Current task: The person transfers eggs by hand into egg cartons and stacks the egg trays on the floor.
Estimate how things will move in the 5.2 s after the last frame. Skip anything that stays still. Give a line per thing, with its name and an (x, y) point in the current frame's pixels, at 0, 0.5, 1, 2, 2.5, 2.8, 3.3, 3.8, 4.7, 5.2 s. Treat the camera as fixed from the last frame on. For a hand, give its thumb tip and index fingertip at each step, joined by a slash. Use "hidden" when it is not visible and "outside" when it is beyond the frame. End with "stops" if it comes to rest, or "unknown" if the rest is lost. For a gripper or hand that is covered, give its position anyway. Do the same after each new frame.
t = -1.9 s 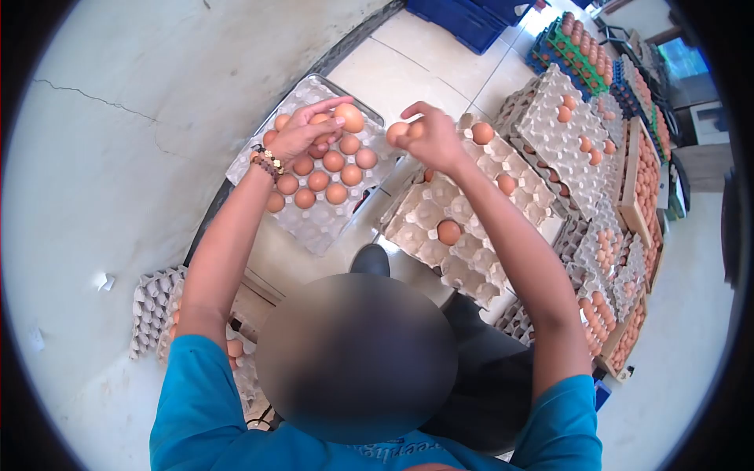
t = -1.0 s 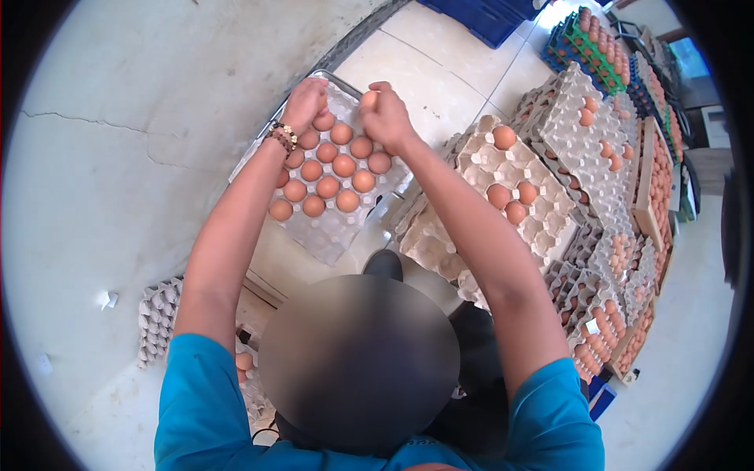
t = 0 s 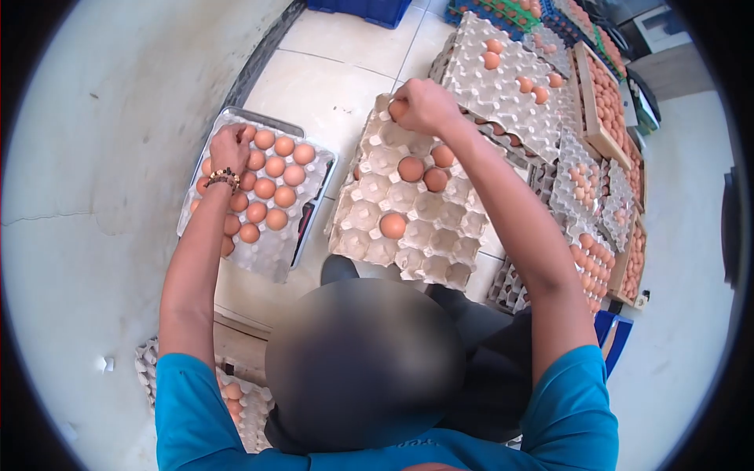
brown egg: (398, 110) (465, 121) (429, 129) (348, 153) (217, 127) (228, 127) stops
brown egg: (410, 168) (414, 166) (335, 143) (218, 149) stops
brown egg: (443, 154) (443, 154) (442, 153) (391, 155) (358, 157) (345, 147) (253, 213) (184, 233) (189, 248) (189, 248)
brown egg: (435, 179) (435, 179) (435, 179) (435, 179) hidden hidden hidden (434, 179) (363, 219) (244, 246)
left hand: (244, 133)/(245, 126) (407, 181)/(428, 163) (342, 159)/(334, 128) (335, 178)/(329, 124) (226, 125)/(211, 118) (239, 124)/(229, 112) (270, 222)/(261, 195) (194, 232)/(180, 222) (376, 244)/(374, 196) (217, 245)/(246, 223)
right hand: (403, 110)/(405, 109) (467, 99)/(448, 110) (444, 163)/(452, 154) (347, 131)/(363, 155) (335, 129)/(340, 155) (349, 115)/(329, 131) (330, 192)/(347, 163) (432, 184)/(438, 175) (363, 227)/(364, 212) (388, 239)/(404, 220)

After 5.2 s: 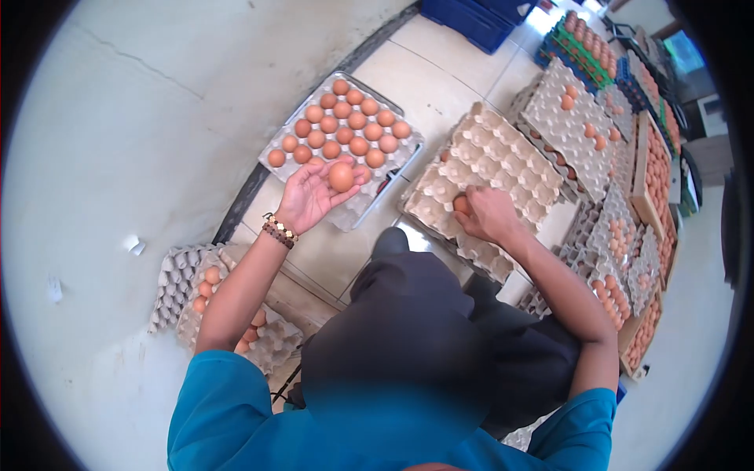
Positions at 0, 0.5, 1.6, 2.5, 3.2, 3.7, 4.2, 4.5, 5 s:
beige cardboard egg tray: (485, 188) (485, 188) (485, 188) (485, 188) (487, 195) (641, 247) (586, 449) hidden hidden
brown egg: (341, 177) (278, 170) (163, 331) (183, 323) hidden hidden hidden hidden hidden
brown egg: (462, 204) (477, 198) (309, 200) hidden hidden hidden hidden hidden hidden
left hand: (324, 164)/(351, 158) (283, 171)/(275, 158) (170, 335)/(164, 315) (189, 326)/(177, 315) (237, 262)/(227, 244) (307, 248)/(313, 204) (325, 271)/(352, 225) (336, 275)/(364, 231) (331, 268)/(358, 229)
right hand: (459, 213)/(475, 203) (479, 189)/(481, 202) (314, 206)/(302, 195) (494, 163)/(493, 144) (487, 221)/(510, 203) (633, 276)/(664, 257) (573, 455)/(582, 461) unknown

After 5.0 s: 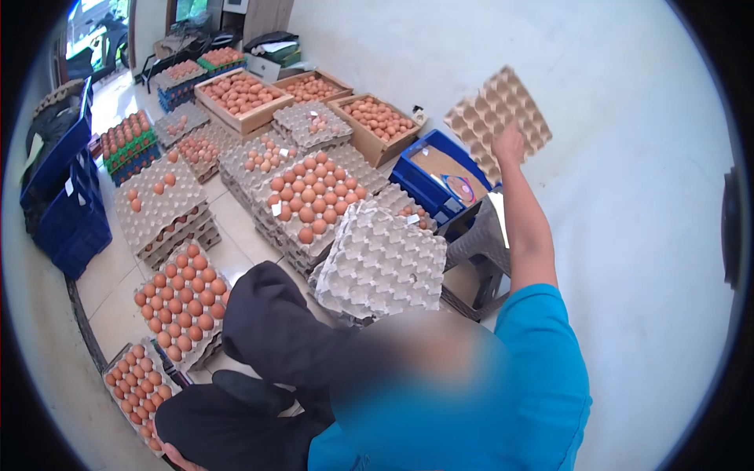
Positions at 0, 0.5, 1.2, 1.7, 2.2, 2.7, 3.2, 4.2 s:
grey tray filled with eggs: (141, 389) (141, 389) (152, 395) (152, 393) (153, 394) (147, 396) (133, 363) (181, 299)
beige cardboard egg tray: (498, 124) (461, 144) stops
left hand: (164, 438)/(157, 415) (143, 428)/(141, 420) (122, 421)/(133, 426) (122, 403)/(130, 415) (118, 406)/(131, 411) (110, 405)/(124, 406) (89, 371)/(100, 372) (146, 309)/(144, 323)
right hand: (496, 131)/(508, 124) (182, 273)/(175, 266) (155, 383)/(163, 373) (152, 375)/(162, 371) (150, 373)/(162, 366) (142, 368)/(151, 361) (133, 314)/(144, 317) (194, 256)/(213, 254)

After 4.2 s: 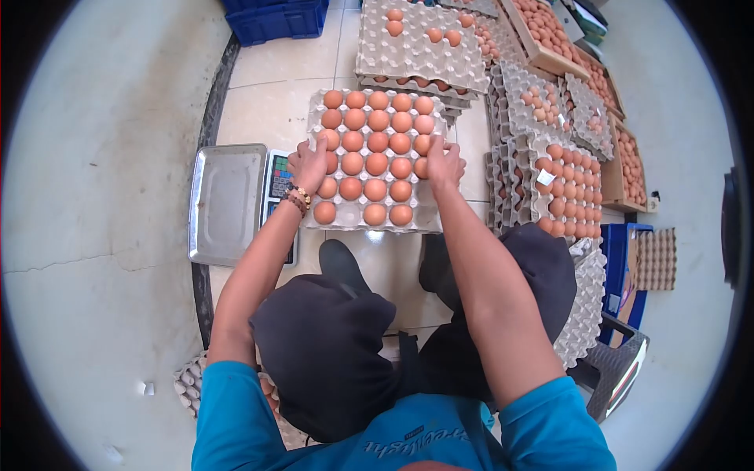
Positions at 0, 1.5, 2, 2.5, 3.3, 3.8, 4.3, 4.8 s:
brown egg: (454, 38) (469, 28) (459, 34) (361, 134) (233, 370) (249, 394) (237, 426) (242, 418)
brown egg: (435, 34) (435, 34) (438, 20) (302, 187) (221, 400) (243, 418) (246, 437) (250, 435)
left hand: (326, 137)/(303, 143) (388, 189)/(374, 150) (388, 190)/(380, 150) (346, 206)/(292, 99) (202, 390)/(212, 371) (244, 419)/(236, 388) (243, 426)/(230, 428) (252, 427)/(241, 430)
right hand: (436, 136)/(450, 149) (465, 15)/(458, 14) (435, 25)/(439, 27) (292, 159)/(320, 179) (240, 406)/(204, 367) (262, 425)/(219, 410) (254, 371)/(229, 354) (245, 358)/(228, 338)

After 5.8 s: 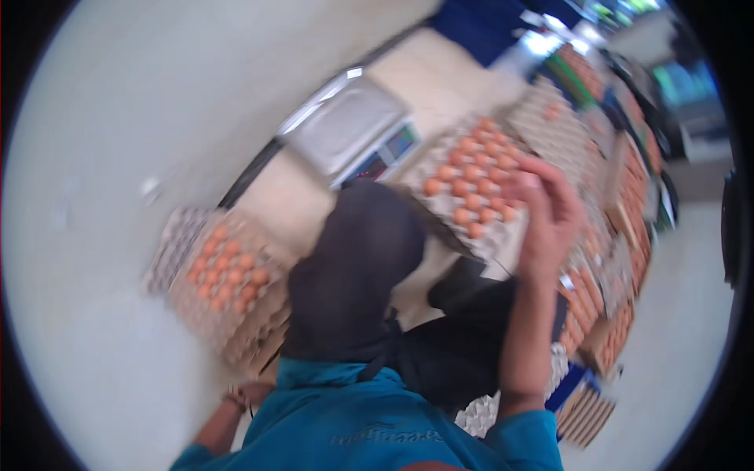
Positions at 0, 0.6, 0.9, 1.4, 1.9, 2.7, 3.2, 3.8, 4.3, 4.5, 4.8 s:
brown egg: (600, 144) (600, 144) (600, 144) (597, 139) (595, 138) (591, 137) (594, 152) (575, 178) hidden hidden hidden
brown egg: (556, 106) (556, 106) (556, 106) (556, 106) (556, 106) (582, 119) (584, 130) (552, 151) (467, 204) (446, 201) (445, 202)
brown egg: (550, 115) (550, 115) (550, 115) (550, 115) (550, 115) (550, 115) (551, 116) (544, 103) (291, 167) (267, 218) (271, 239)
left hand: (277, 399)/(275, 392) (304, 296)/(299, 294) (317, 257)/(310, 257) (330, 224)/(321, 225) (318, 223)/(310, 226) (462, 119)/(460, 110) (547, 117)/(557, 116) (552, 97)/(552, 95) (272, 160)/(302, 130) (247, 216)/(271, 188) (245, 230)/(281, 209)
right hand: (525, 177)/(518, 159) (635, 156)/(629, 150) (594, 160)/(596, 159) (591, 144)/(595, 138) (569, 111)/(568, 112) (593, 122)/(582, 120) (596, 138)/(590, 127) (567, 157)/(557, 144) (472, 214)/(477, 206) (454, 212)/(454, 197) (476, 186)/(470, 188)

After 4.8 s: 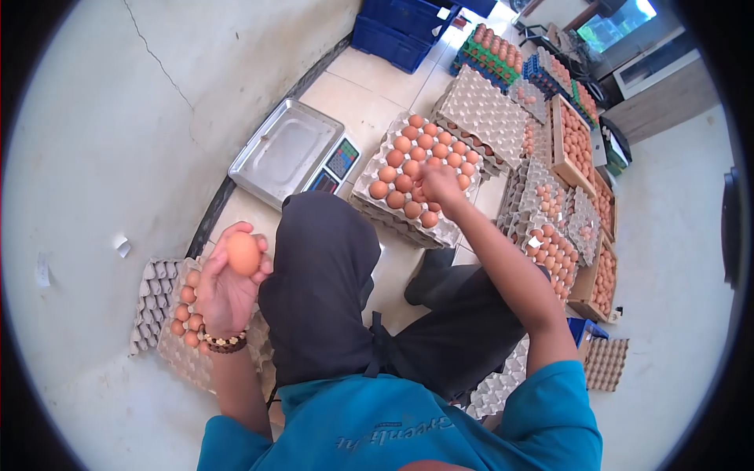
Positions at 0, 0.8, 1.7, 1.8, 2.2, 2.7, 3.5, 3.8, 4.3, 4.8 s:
grey cardboard egg tray: (483, 114) (483, 114) (483, 114) (483, 114) (483, 114) (483, 114) (499, 94) (592, 131) (544, 353) (542, 342)
brown egg: hidden (340, 273) (221, 359) (221, 359) hidden hidden hidden hidden hidden hidden
brown egg: (243, 253) (300, 298) (214, 377) (196, 369) (167, 343) hidden hidden hidden hidden hidden
left hand: (218, 246)/(246, 224) (332, 306)/(319, 267) (213, 365)/(200, 362) (194, 363)/(188, 358) (170, 337)/(163, 334) (167, 338)/(158, 334) (205, 255)/(189, 237) (199, 245)/(183, 232) (369, 130)/(368, 104) (429, 158)/(428, 152)
right hand: (417, 174)/(414, 179) (314, 308)/(316, 269) (395, 236)/(393, 214) (417, 225)/(415, 204) (506, 206)/(508, 183) (545, 157)/(541, 154) (537, 123)/(534, 127) (620, 198)/(614, 197) (526, 418)/(523, 410) (585, 279)/(595, 270)

